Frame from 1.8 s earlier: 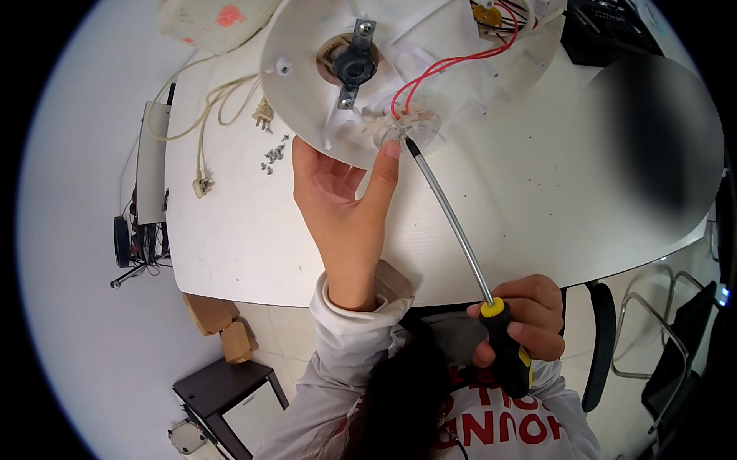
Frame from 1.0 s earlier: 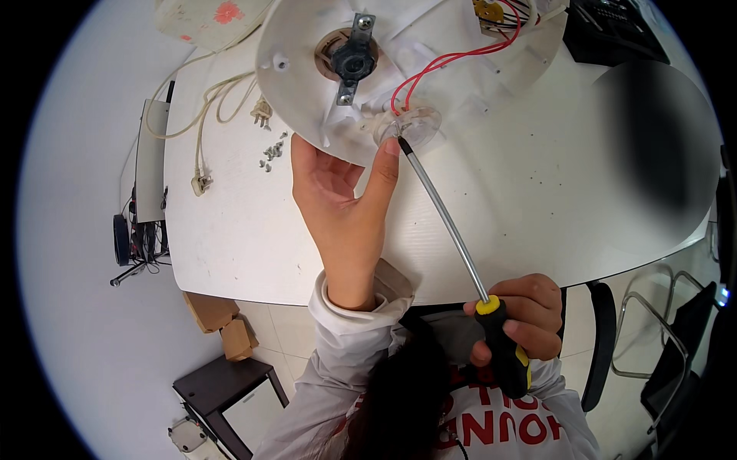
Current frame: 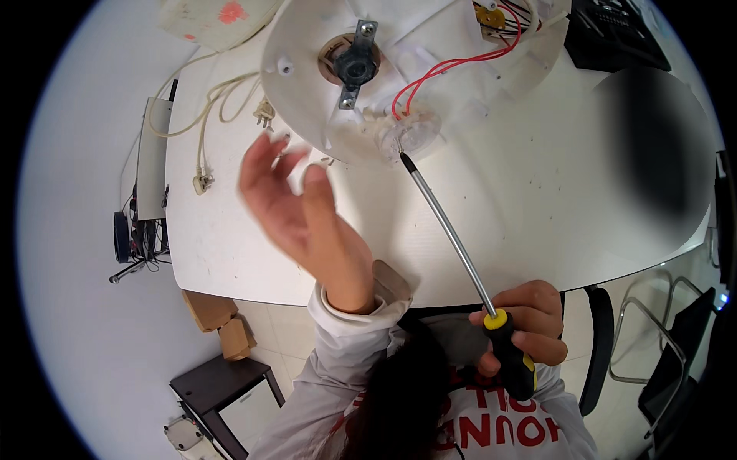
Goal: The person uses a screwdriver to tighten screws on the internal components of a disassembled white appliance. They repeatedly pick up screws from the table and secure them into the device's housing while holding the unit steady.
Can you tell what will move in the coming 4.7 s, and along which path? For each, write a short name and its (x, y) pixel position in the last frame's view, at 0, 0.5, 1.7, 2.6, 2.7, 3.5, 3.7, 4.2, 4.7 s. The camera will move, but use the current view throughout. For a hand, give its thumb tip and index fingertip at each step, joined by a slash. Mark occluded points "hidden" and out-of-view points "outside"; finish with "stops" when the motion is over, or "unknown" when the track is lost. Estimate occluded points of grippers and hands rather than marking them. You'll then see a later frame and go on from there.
black and yellow screwdriver: (484, 293) (472, 311) (486, 301) (485, 281) (485, 281) (483, 281) (483, 280) (482, 280) (488, 299)
small metal screw: (400, 147) (373, 185) hidden (408, 137) (408, 136) (405, 138) (406, 137) (404, 138) (391, 167)
left hand: (312, 162)/(263, 137) (345, 176)/(379, 182) (347, 165)/(410, 165) (400, 173)/(408, 157) (400, 173)/(408, 157) (405, 175)/(409, 156) (406, 175)/(410, 156) (410, 178)/(411, 159) (373, 167)/(415, 154)
right hand: (466, 367)/(513, 335) (470, 371)/(507, 350) (476, 369)/(516, 345) (468, 355)/(506, 327) (467, 355)/(506, 327) (466, 352)/(506, 328) (466, 353)/(506, 326) (465, 354)/(507, 325) (479, 370)/(516, 338)

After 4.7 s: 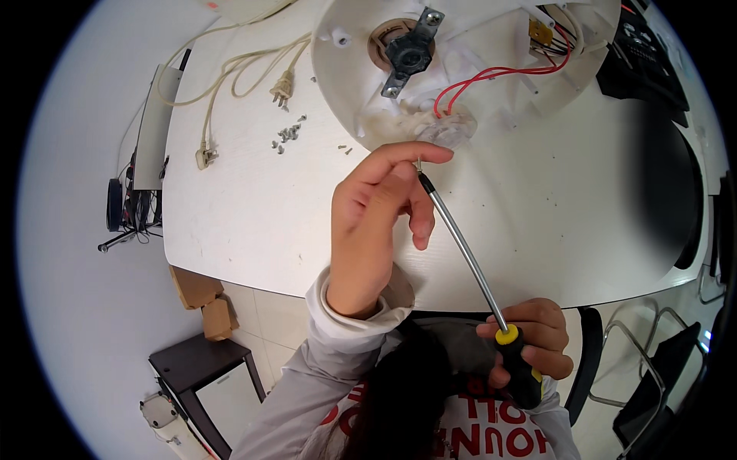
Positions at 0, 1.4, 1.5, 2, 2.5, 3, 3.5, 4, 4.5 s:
black and yellow screwdriver: (495, 310) (500, 309) (505, 306) (505, 293) (501, 291) (500, 291) (509, 291) (524, 283) (534, 287)
small metal screw: (417, 166) (425, 162) (434, 155) (441, 138) (438, 133) (437, 131) (441, 129) (445, 123) (463, 118)
left hand: (400, 163)/(441, 156) (401, 156)/(446, 154) (421, 166)/(467, 162) (464, 184)/(485, 221) (458, 182)/(480, 220) (461, 177)/(479, 215) (463, 190)/(496, 194) (487, 229)/(515, 220) (493, 225)/(521, 220)
right hand: (479, 380)/(521, 351) (480, 383)/(525, 351) (484, 378)/(531, 349) (485, 360)/(531, 338) (478, 363)/(525, 338) (476, 361)/(522, 336) (488, 359)/(538, 322) (497, 363)/(574, 295) (512, 365)/(565, 383)

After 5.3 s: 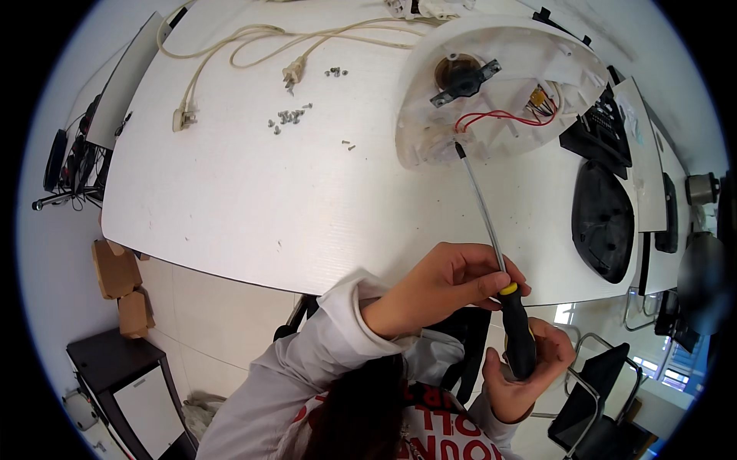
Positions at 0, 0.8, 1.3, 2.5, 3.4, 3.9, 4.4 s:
black and yellow screwdriver: (502, 270) (502, 273) (498, 271) (506, 267) (541, 274) stops
white appliance housing with red wires: (501, 93) (501, 93) (501, 93) (493, 89) (522, 100) stops
small metal screw: (456, 140) (449, 139) (441, 141) (450, 140) (490, 149) stops
left hand: (507, 280)/(519, 280) (510, 311)/(517, 283) (510, 317)/(524, 288) (428, 171)/(386, 104) (465, 166)/(425, 121) (468, 166)/(427, 121) (461, 167)/(428, 121)
right hand: (490, 347)/(548, 327) (491, 352)/(550, 335) (497, 350)/(553, 324) (507, 340)/(546, 322) (532, 345)/(577, 328) stops

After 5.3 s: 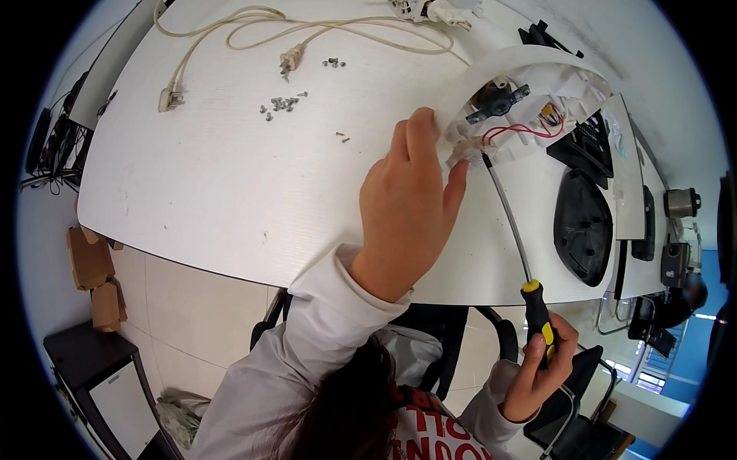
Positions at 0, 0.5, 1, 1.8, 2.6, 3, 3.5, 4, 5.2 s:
black and yellow screwdriver: (526, 269) (528, 267) (529, 267) (528, 268) (535, 270) (531, 265) (528, 267) (537, 270) (542, 262)
left hand: (463, 168)/(429, 117) (461, 168)/(430, 117) (458, 168)/(428, 116) (459, 170)/(430, 116) (459, 172)/(437, 120) (459, 173)/(435, 121) (466, 173)/(435, 118) (472, 168)/(439, 132) (468, 167)/(440, 135)
right hand: (525, 336)/(549, 319) (539, 326)/(548, 312) (553, 326)/(554, 304) (519, 331)/(555, 308) (550, 323)/(555, 306) (547, 319)/(552, 300) (532, 322)/(552, 304) (535, 338)/(558, 319) (542, 320)/(575, 297)

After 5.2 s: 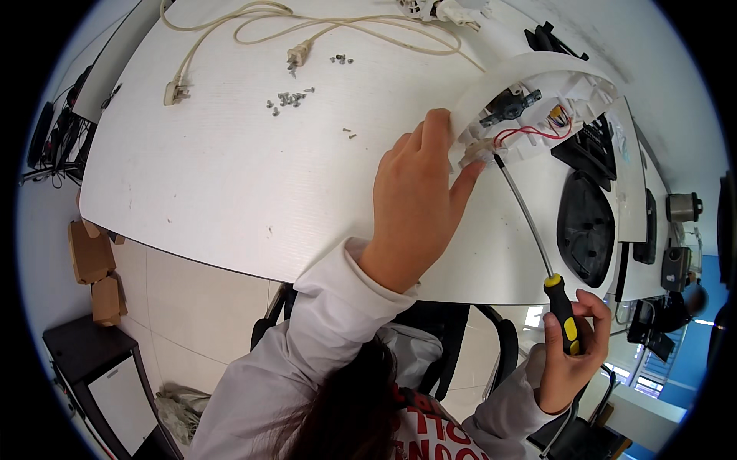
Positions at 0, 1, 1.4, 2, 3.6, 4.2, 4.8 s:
black and yellow screwdriver: (546, 262) (525, 279) (519, 252) (524, 264) (428, 263) (423, 260) (422, 261)
small metal screw: (347, 130) (347, 130) (347, 130) (363, 125) (387, 147) (369, 150) (369, 152)
left hand: (475, 165)/(449, 132) (348, 150)/(348, 126) (345, 145)/(343, 138) (348, 140)/(349, 128) (358, 159)/(375, 158) stops
right hand: (545, 319)/(578, 297) (537, 332)/(525, 303) (528, 304)/(518, 279) (525, 316)/(520, 287) (443, 319)/(460, 285) (439, 316)/(455, 283) (438, 315)/(453, 283)

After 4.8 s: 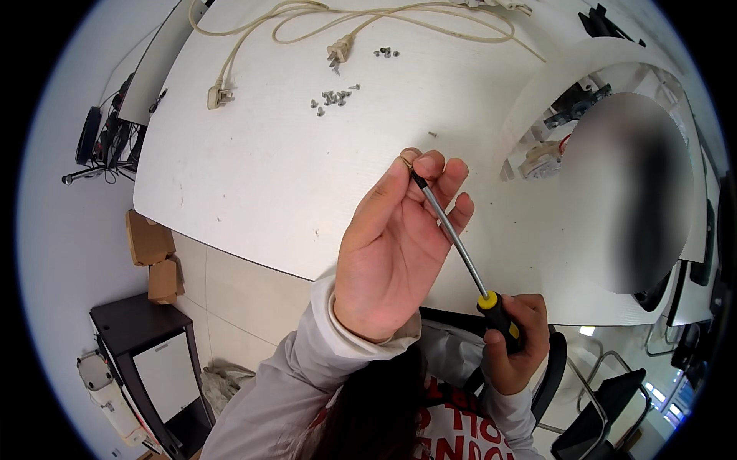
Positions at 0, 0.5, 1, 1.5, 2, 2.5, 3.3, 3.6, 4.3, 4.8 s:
black and yellow screwdriver: (473, 271) (469, 277) (467, 287) (502, 284) (552, 282) (550, 280) (549, 279) (549, 278) (544, 287) (537, 292)
white appliance housing with red wires: (591, 101) (591, 101) (591, 101) (591, 101) (584, 119) (574, 117) (568, 114) (567, 113) (562, 109) (562, 109)
small metal screw: (407, 163) (408, 173) (431, 178) (450, 129) (544, 169) (538, 166) (537, 165) (539, 166) (529, 170) (512, 176)
left hand: (394, 167)/(412, 166) (395, 174)/(420, 170) (414, 180)/(436, 183) (408, 188)/(430, 171) (508, 173)/(494, 105) (518, 173)/(512, 132) (518, 173)/(515, 134) (520, 172)/(515, 134) (507, 190)/(474, 114) (502, 237)/(526, 181)
right hand: (483, 330)/(503, 298) (488, 337)/(506, 304) (482, 350)/(501, 311) (521, 356)/(537, 323) (543, 333)/(573, 330) (544, 329)/(577, 326) (544, 328)/(576, 324) (545, 327)/(577, 324) (539, 335)/(579, 328) (534, 339)/(575, 333)

